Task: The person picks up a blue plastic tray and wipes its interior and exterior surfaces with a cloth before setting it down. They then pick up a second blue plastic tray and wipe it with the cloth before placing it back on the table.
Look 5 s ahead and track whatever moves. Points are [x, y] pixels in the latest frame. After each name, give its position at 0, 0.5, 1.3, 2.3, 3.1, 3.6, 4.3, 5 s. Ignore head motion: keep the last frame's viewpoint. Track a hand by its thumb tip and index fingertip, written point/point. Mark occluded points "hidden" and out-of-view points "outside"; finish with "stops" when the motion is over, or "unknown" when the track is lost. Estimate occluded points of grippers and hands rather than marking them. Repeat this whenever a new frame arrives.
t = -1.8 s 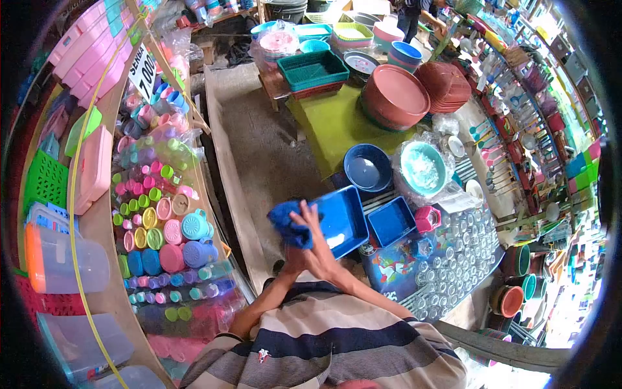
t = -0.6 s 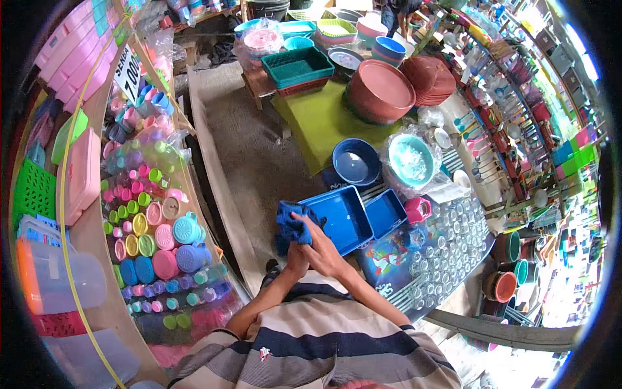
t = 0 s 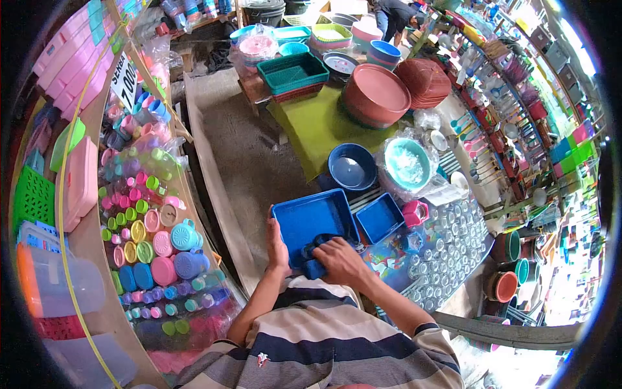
blue plastic tray: [313, 226] [306, 226] [296, 233] [286, 228] [304, 226] [311, 248] stops
blue cloth: [315, 256] [320, 257] [311, 273] [321, 234] [293, 247] [302, 235] [310, 219] [312, 217]
left hand: [270, 219]/[282, 210] [263, 216]/[284, 215] [256, 214]/[277, 217] [284, 270]/[281, 261] [277, 249]/[297, 234] [276, 249]/[295, 235] [288, 239]/[316, 232] [292, 249]/[315, 243]
right hand: [321, 274]/[316, 256] [330, 276]/[320, 249] [321, 278]/[309, 261] [324, 246]/[318, 236] [300, 273]/[298, 245] [306, 236]/[312, 211] [311, 235]/[319, 211] [320, 230]/[319, 205]

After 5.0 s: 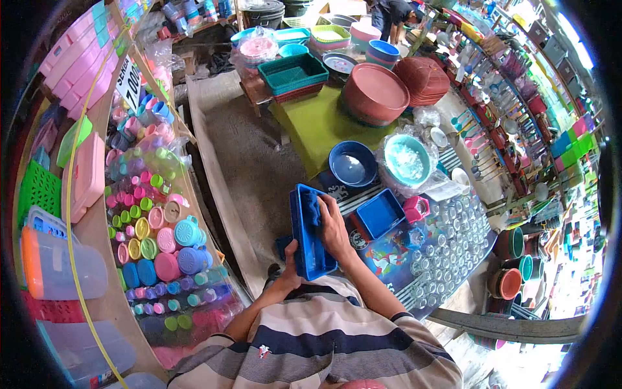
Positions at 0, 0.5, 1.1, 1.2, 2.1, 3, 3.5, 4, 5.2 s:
blue plastic tray: [312, 236] [288, 223] [308, 235] [311, 242] [316, 223] [326, 227] [333, 237] [355, 203] [375, 219]
blue cloth: [311, 208] [301, 249] [331, 197] [307, 200] [346, 224] [362, 205] [354, 199] [340, 229] [350, 228]
left hand: [292, 240]/[315, 234] [275, 251]/[289, 236] [269, 270]/[278, 245] [271, 272]/[278, 245] [323, 262]/[300, 213] [299, 217]/[308, 218] [309, 227]/[324, 231] [316, 233]/[316, 224] [333, 216]/[355, 212]
right hand: [319, 220]/[317, 196] [305, 258]/[302, 248] [328, 213]/[335, 188] [323, 211]/[319, 187] [351, 227]/[331, 215] [351, 218]/[353, 212] [354, 214]/[363, 192] [339, 242]/[349, 213] [351, 252]/[366, 224]

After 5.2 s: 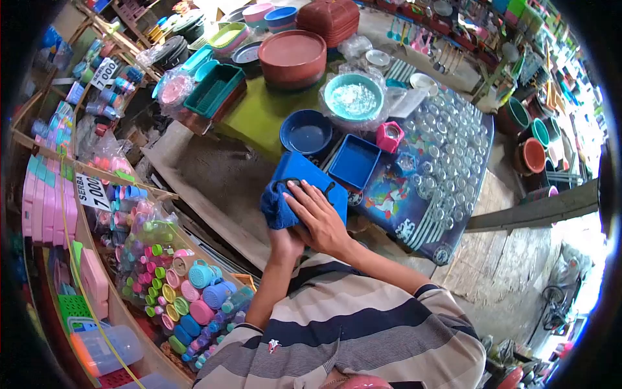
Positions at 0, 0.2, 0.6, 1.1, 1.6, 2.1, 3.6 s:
blue plastic tray: [311, 180] [289, 183] [314, 198] [369, 211] [315, 203] [364, 218] [360, 153]
blue cloth: [278, 205] [303, 221] [358, 177] [301, 186] [353, 189] [305, 210] [380, 168]
left hand: [265, 201]/[288, 184] [236, 196]/[262, 179] [263, 198]/[288, 183] [279, 199]/[306, 183] [262, 204]/[294, 189] [282, 210]/[296, 193] [341, 156]/[338, 151]
right hand: [298, 225]/[287, 194] [320, 240]/[309, 209] [356, 205]/[359, 176] [313, 214]/[313, 173] [353, 208]/[367, 180] [314, 228]/[316, 195] [371, 166]/[375, 171]

